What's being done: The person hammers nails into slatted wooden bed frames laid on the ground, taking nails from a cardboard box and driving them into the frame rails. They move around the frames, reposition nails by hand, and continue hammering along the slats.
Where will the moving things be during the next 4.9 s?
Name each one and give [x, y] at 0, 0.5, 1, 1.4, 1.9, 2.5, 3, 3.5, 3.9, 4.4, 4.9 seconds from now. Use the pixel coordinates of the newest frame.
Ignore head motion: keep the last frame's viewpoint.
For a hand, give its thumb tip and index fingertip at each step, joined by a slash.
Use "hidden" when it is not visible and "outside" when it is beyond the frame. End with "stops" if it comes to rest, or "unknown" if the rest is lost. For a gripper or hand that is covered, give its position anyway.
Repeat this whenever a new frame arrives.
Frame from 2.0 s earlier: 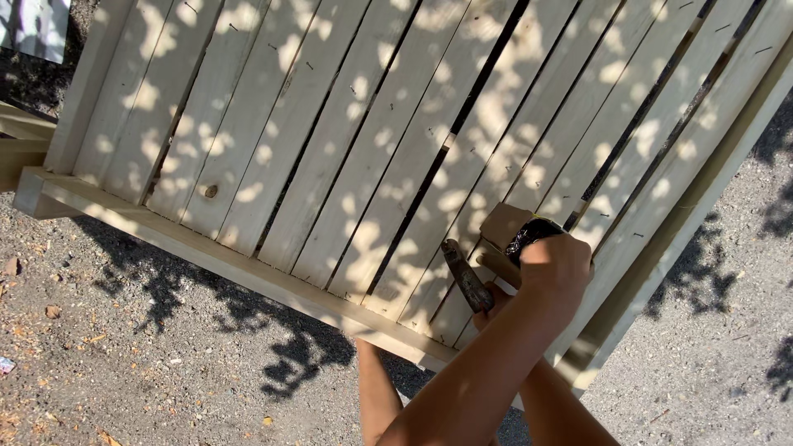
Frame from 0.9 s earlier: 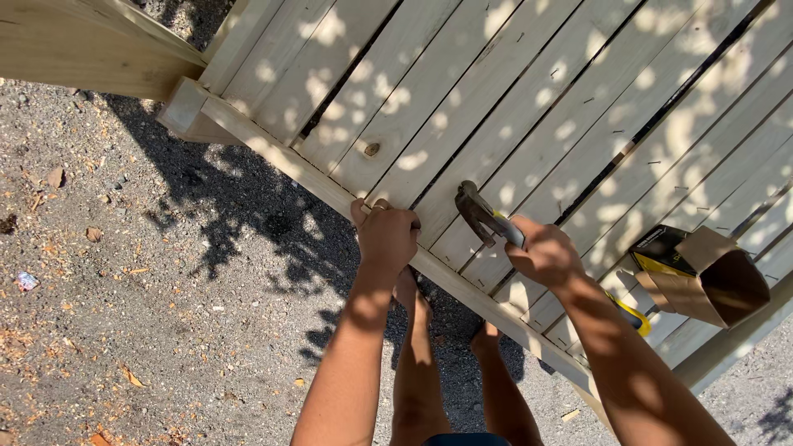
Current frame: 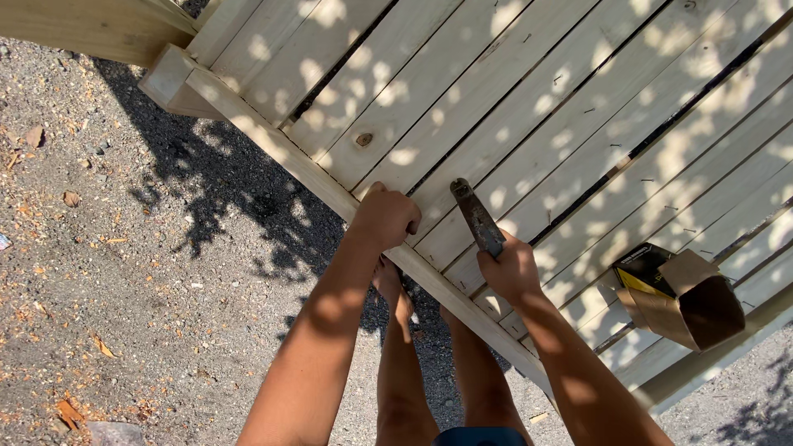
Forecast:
claw hammer with yellow and black handle: [484, 229] [491, 231] [484, 250] [465, 260] [459, 256] [481, 265] [498, 268] [580, 259] [723, 319] [596, 222] [455, 111]
open cardboard box of nails: [679, 299] [679, 299] [679, 299] [679, 299] [679, 299] [679, 299] [679, 299] [679, 299] [657, 293] [528, 93] outside
left hand: [399, 231]/[408, 236] [396, 222]/[409, 215] [393, 222]/[399, 219] [384, 219]/[396, 216] [387, 220]/[396, 212] [394, 211]/[386, 118] [394, 207]/[388, 116] [444, 210]/[432, 143] [638, 285]/[626, 263] [473, 107]/[468, 109] outside
right hand: [482, 253]/[486, 250] [486, 250]/[492, 245] [479, 266]/[477, 268] [461, 275]/[471, 282] [458, 270]/[464, 278] [483, 276]/[481, 290] [481, 276]/[482, 281] [576, 255]/[557, 271] [732, 321]/[689, 323] [576, 221]/[564, 233] [438, 103]/[441, 127]

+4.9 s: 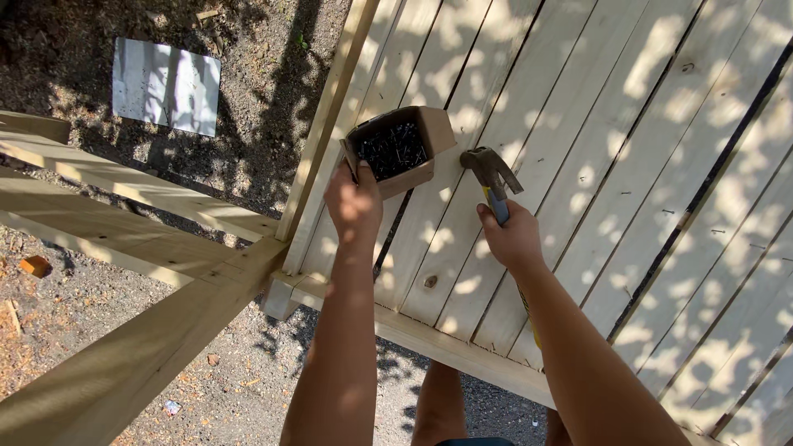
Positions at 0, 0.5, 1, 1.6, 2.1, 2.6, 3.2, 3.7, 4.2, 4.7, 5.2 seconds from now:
claw hammer with yellow and black handle: [497, 204] [501, 212] [503, 214] [507, 203] [505, 188] [502, 178] [498, 179] [497, 179] [490, 201] [336, 240] [341, 243]
open cardboard box of nails: [398, 150] [380, 129] stops
small metal nail: hidden hidden hidden hidden [292, 279] [310, 246] [309, 247] [306, 251] [305, 249] hidden hidden
left hand: [363, 160]/[360, 155] [412, 141]/[410, 140] [410, 148]/[407, 145] [368, 197]/[366, 191] [298, 280]/[293, 278] [319, 249]/[311, 251] [304, 242]/[300, 247] [310, 255]/[308, 255] [305, 244]/[287, 252] [308, 243]/[309, 247] [299, 232]/[302, 240]
right hand: [480, 205]/[489, 220] [491, 220]/[497, 223] [494, 218]/[498, 222] [494, 206]/[500, 216] [490, 187]/[499, 197] [485, 184]/[496, 193] [482, 186]/[493, 197] [483, 186]/[493, 196] [468, 212]/[486, 222] [337, 254]/[353, 247] [340, 258]/[355, 249]

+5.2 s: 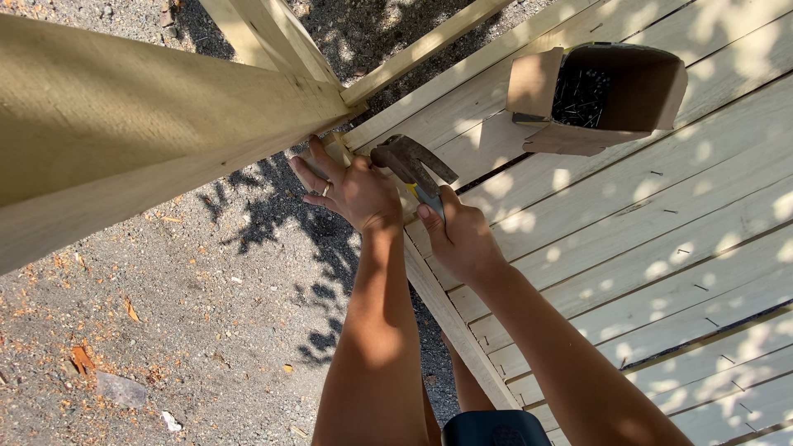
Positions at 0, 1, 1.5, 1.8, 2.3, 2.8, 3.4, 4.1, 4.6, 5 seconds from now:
claw hammer with yellow and black handle: [428, 192] [416, 187] [454, 212] [445, 215] [433, 182] [407, 178] [520, 186] [510, 230] [499, 226] [508, 204]
left hand: [379, 145]/[372, 153] [353, 191]/[320, 184] [354, 189]/[321, 181] [356, 188]/[321, 180] [355, 186]/[322, 179] [356, 184]/[322, 175] [353, 186]/[322, 178] [569, 104]/[575, 98] [571, 124]/[568, 117] [395, 144]/[396, 137]
right hand: [421, 208]/[434, 207] [413, 202]/[424, 206] [452, 171]/[437, 202] [439, 172]/[427, 203] [427, 191]/[438, 201] [409, 194]/[428, 188] [505, 197]/[515, 207] [498, 218]/[513, 206] [493, 223]/[508, 209] [498, 214]/[515, 205]

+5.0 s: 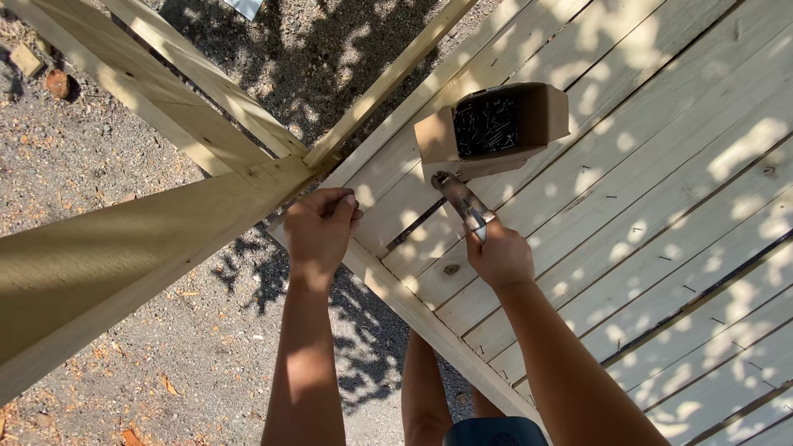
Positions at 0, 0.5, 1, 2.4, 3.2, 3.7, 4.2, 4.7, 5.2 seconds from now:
claw hammer with yellow and black handle: [476, 219] [483, 207] [483, 205] [481, 209] [421, 239] [434, 246] [446, 260] [441, 235] [437, 234]
small metal nail: [357, 204] [350, 230] hidden hidden hidden hidden [364, 234] stops
left hand: [355, 195]/[356, 189] [350, 231]/[352, 226] [361, 236]/[362, 211] [361, 236]/[356, 204] [363, 233]/[354, 209] [362, 236]/[354, 209] [374, 237]/[345, 233] [367, 241]/[363, 242] [369, 242]/[363, 241]
right hand: [469, 231]/[483, 219] [472, 218]/[490, 221] [472, 216]/[487, 215] [470, 219]/[486, 223] [413, 253]/[426, 252] [423, 247]/[436, 260] [427, 234]/[435, 256] [429, 241]/[440, 243] [428, 243]/[439, 245]

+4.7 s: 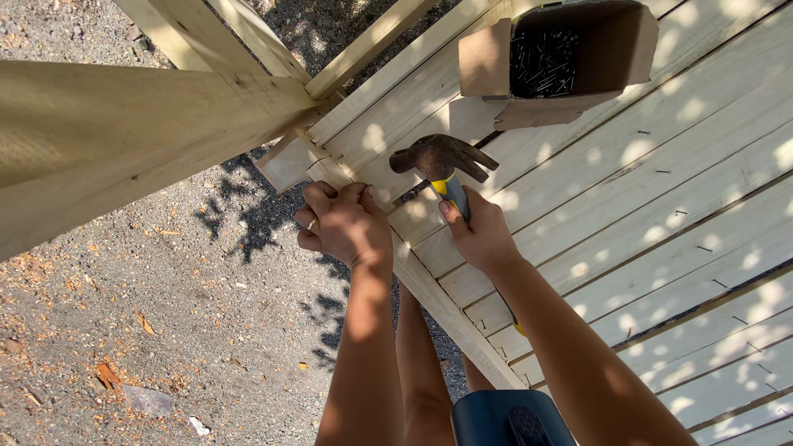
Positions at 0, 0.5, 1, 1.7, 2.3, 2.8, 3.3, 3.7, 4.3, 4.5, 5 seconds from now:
claw hammer with yellow and black handle: [455, 198] [451, 197] [436, 209] [436, 208] [433, 204] [458, 225] [454, 212] [428, 205] [493, 180] stops
left hand: [370, 196]/[365, 197] [372, 198]/[366, 196] [376, 193]/[365, 191] [378, 196]/[366, 192] [379, 191]/[362, 177] [329, 206]/[355, 199] [330, 203]/[360, 202] [331, 201]/[358, 195] [332, 201]/[359, 193] [333, 204]/[360, 198] [333, 207]/[359, 199]
right hand: [441, 203]/[452, 208] [440, 206]/[451, 210] [431, 223]/[447, 215] [430, 222]/[444, 215] [428, 217]/[442, 219] [436, 195]/[445, 223] [430, 203]/[441, 218] [419, 216]/[436, 215] [466, 176]/[484, 156] [425, 186]/[421, 168] [378, 195]/[375, 187]

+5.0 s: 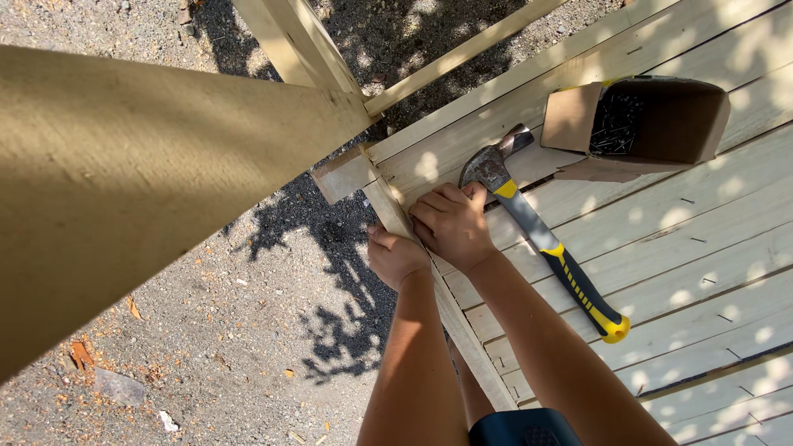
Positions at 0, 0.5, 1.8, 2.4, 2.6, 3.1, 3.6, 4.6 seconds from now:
claw hammer with yellow and black handle: [530, 223] [530, 223] [477, 245] [489, 229] [518, 209] [526, 212] [526, 212] [478, 253]
right hand: [415, 222]/[415, 214] [425, 223]/[430, 199] [481, 256]/[497, 251] [490, 238]/[506, 231] [497, 208]/[514, 186] [418, 224]/[424, 218] [429, 228]/[436, 193] [480, 267]/[492, 270]

